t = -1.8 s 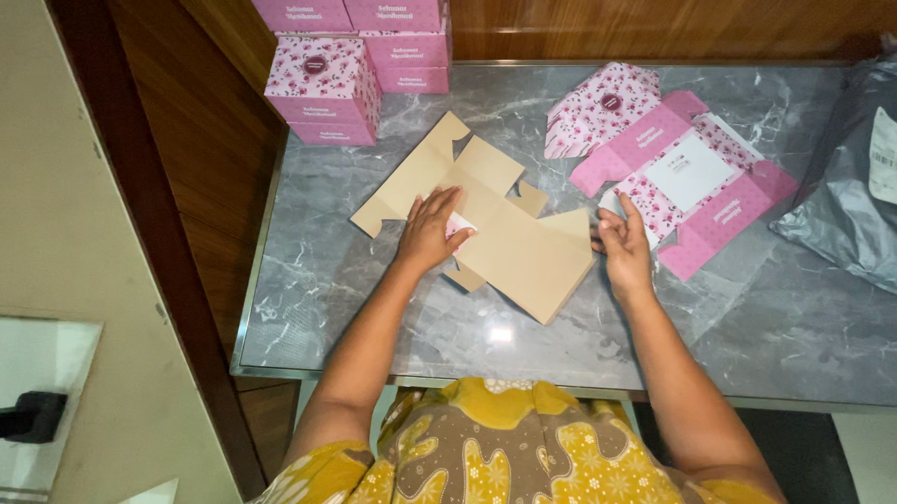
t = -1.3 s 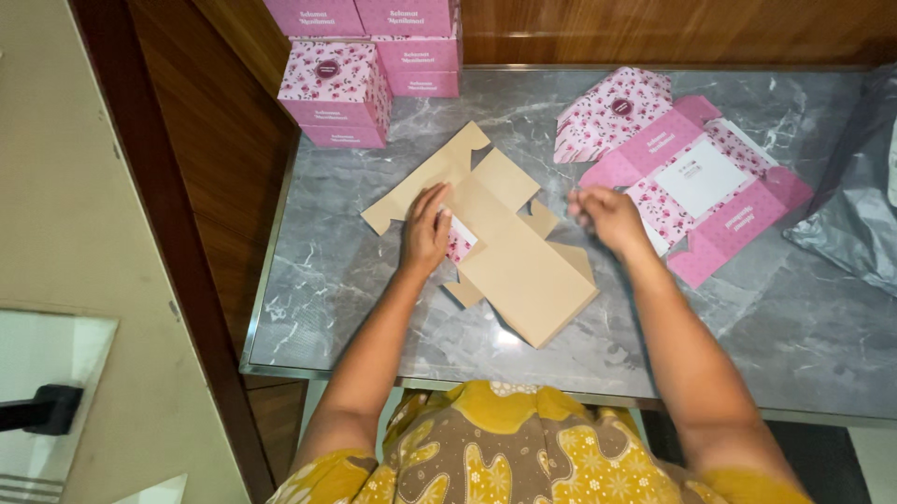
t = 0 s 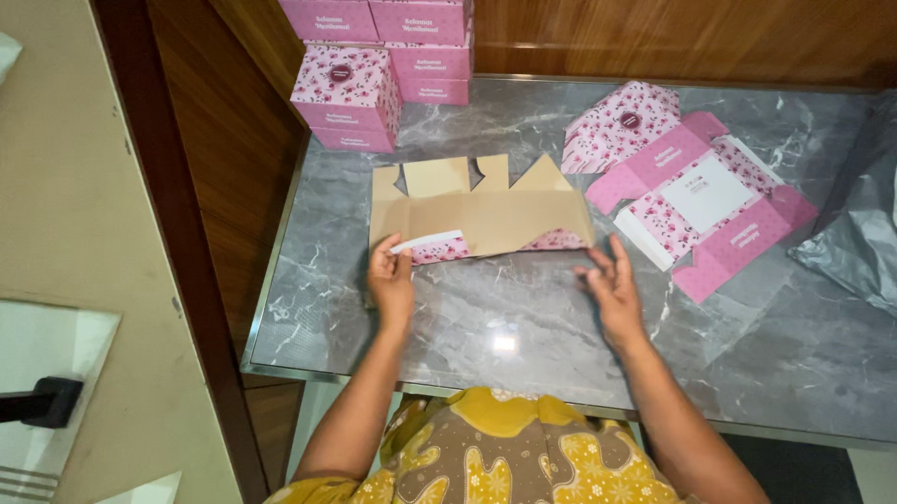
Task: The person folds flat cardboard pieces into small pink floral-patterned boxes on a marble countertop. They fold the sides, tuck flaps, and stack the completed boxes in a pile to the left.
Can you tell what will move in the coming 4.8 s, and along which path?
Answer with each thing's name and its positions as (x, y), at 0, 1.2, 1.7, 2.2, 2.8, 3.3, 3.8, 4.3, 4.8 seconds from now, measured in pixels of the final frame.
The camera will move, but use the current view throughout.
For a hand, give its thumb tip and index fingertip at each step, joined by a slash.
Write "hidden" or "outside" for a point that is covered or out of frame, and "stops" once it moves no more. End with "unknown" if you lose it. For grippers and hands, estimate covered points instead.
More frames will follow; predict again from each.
pink floral cardboard box: (479, 213) (515, 204) (517, 214) (516, 218) (496, 232) (499, 233) (499, 233) (496, 236) (512, 226)
left hand: (408, 251)/(400, 236) (538, 245)/(541, 222) (535, 240)/(553, 231) (541, 245)/(557, 247) (527, 246)/(543, 221) (525, 287)/(529, 278) (527, 264)/(541, 250) (536, 266)/(549, 255) (537, 242)/(546, 235)
right hand: (591, 271)/(615, 236) (540, 300)/(569, 262) (567, 280)/(567, 251) (555, 279)/(562, 246) (599, 234)/(617, 199) (581, 309)/(578, 290) (578, 262)/(584, 258) (565, 260)/(566, 247) (571, 255)/(580, 232)

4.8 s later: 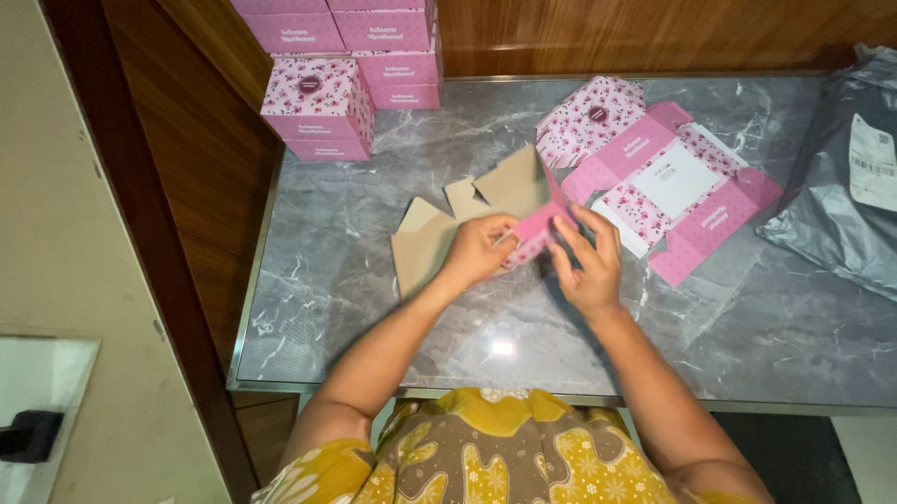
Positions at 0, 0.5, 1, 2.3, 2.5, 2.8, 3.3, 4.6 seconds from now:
pink floral cardboard box: (491, 221) (517, 220) (521, 218) (525, 235) (525, 232) (526, 226) (522, 235) (542, 267)
left hand: (517, 236)/(525, 228) (508, 211)/(517, 196) (511, 210)/(520, 196) (527, 232)/(538, 221) (532, 235)/(541, 223) (532, 243)/(543, 223) (512, 216)/(532, 222) (456, 244)/(484, 241)
right hand: (550, 247)/(556, 222) (513, 286)/(521, 255) (526, 273)/(527, 241) (563, 266)/(552, 256) (560, 263)/(554, 255) (558, 257)/(557, 251) (556, 256)/(558, 242) (564, 217)/(564, 205)

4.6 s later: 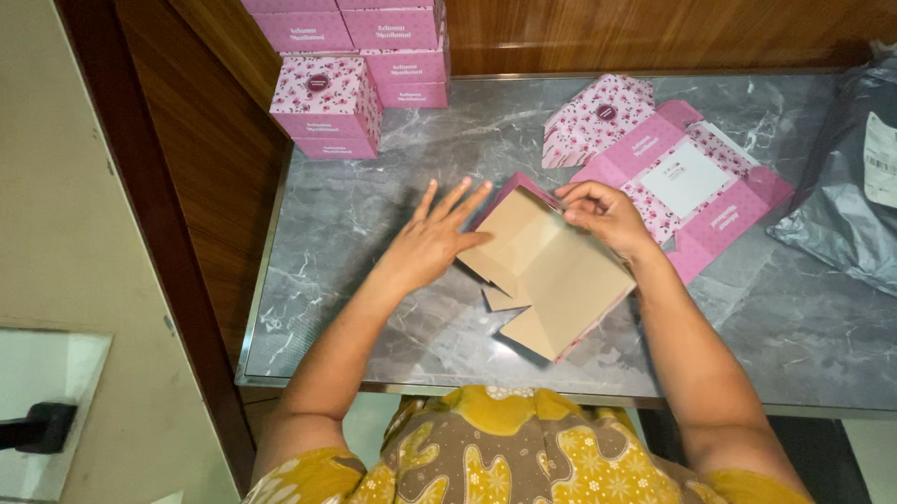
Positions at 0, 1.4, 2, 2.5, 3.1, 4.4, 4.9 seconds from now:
pink floral cardboard box: (547, 266) (488, 167) (499, 171) (512, 173) (509, 176) (503, 234) (499, 239)
left hand: (461, 242)/(489, 239) (475, 257)/(483, 249) (462, 239)/(467, 228) (477, 237)/(501, 221) (482, 239)/(499, 227) (443, 230)/(435, 211) (456, 233)/(462, 221)
right hand: (569, 216)/(569, 205) (575, 217)/(534, 179) (551, 219)/(538, 211) (532, 213)/(546, 210) (521, 236)/(523, 229) (543, 246)/(550, 229) (534, 251)/(542, 223)

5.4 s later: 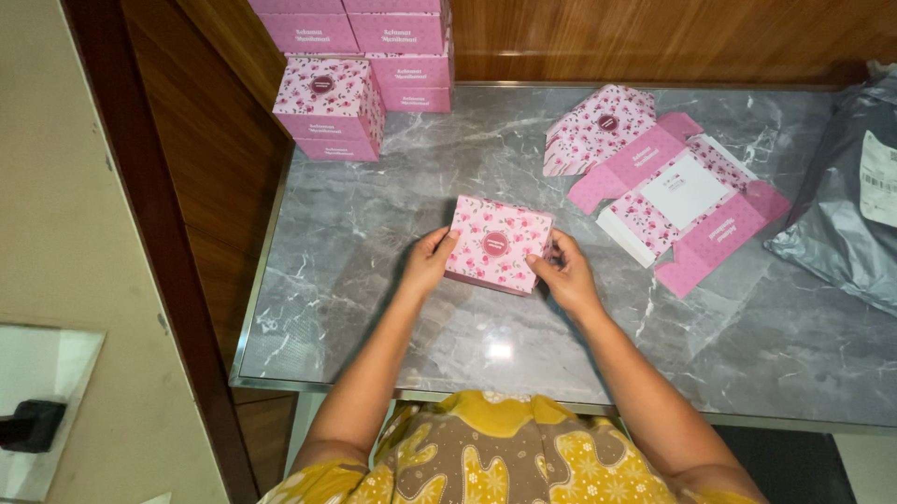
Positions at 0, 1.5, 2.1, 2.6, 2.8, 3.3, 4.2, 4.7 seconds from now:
pink floral cardboard box: (496, 245) (488, 248) (482, 233) (484, 241) (483, 238) (500, 226) (507, 228) (495, 247)
left hand: (455, 235)/(462, 229) (457, 275)/(444, 219) (449, 261)/(438, 206) (456, 264)/(439, 206) (454, 264)/(439, 205) (465, 235)/(458, 190) (471, 228)/(465, 194) (464, 215)/(460, 204)
right hand: (530, 259)/(540, 230) (524, 295)/(530, 283) (523, 282)/(547, 251) (519, 288)/(531, 276) (522, 278)/(542, 259) (532, 254)/(544, 217) (545, 242)/(547, 217) (534, 241)/(550, 213)

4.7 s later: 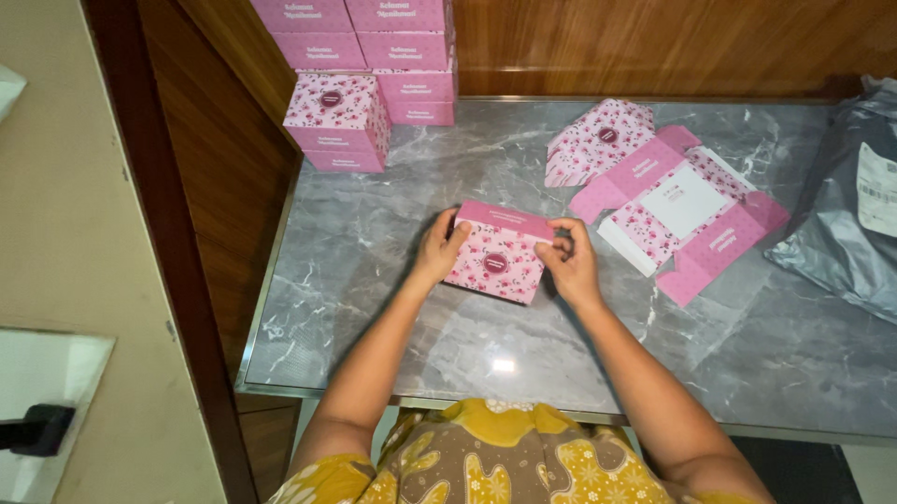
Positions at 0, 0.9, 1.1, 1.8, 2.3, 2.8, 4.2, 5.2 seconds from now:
pink floral cardboard box: (498, 255) (343, 112) (311, 75) (300, 70) (315, 80) stops
pink floral cardboard box blank: (664, 193) (664, 193) (664, 193) (664, 193) (664, 193) (664, 193) (665, 197) (522, 186)
left hand: (467, 224)/(464, 213) (305, 142)/(283, 111) (266, 92)/(257, 71) (256, 81)/(230, 65) (373, 188)/(339, 185) (470, 220)/(436, 197) (487, 235)/(458, 204) (436, 222)/(429, 196)
right hand: (537, 249)/(552, 222) (399, 136)/(398, 114) (359, 92)/(361, 73) (349, 84)/(357, 69) (473, 198)/(477, 154) (592, 248)/(615, 208) (640, 231)/(644, 223) (619, 198)/(607, 193)

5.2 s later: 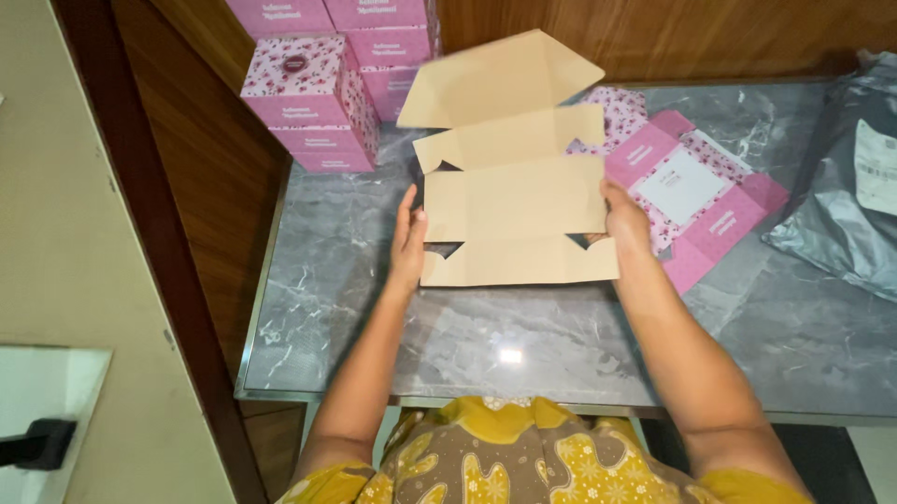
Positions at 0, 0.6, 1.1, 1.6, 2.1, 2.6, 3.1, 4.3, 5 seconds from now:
pink floral cardboard box blank: (512, 175) (491, 219) (491, 203) (483, 192) (476, 194) (497, 239) (484, 224) (494, 228) (494, 252)
left hand: (421, 215)/(414, 189) (459, 320)/(471, 273) (456, 247)/(451, 232) (465, 252)/(457, 227) (460, 254)/(454, 241) (447, 300)/(448, 290) (410, 224)/(400, 203) (395, 217)/(384, 194) (401, 257)/(370, 215)
right hand: (609, 183)/(597, 178) (570, 235)/(575, 210) (497, 303)/(495, 261) (485, 299)/(487, 252) (562, 244)/(586, 205) (614, 226)/(588, 212) (553, 258)/(546, 255) (528, 299)/(505, 283) (575, 214)/(591, 173)

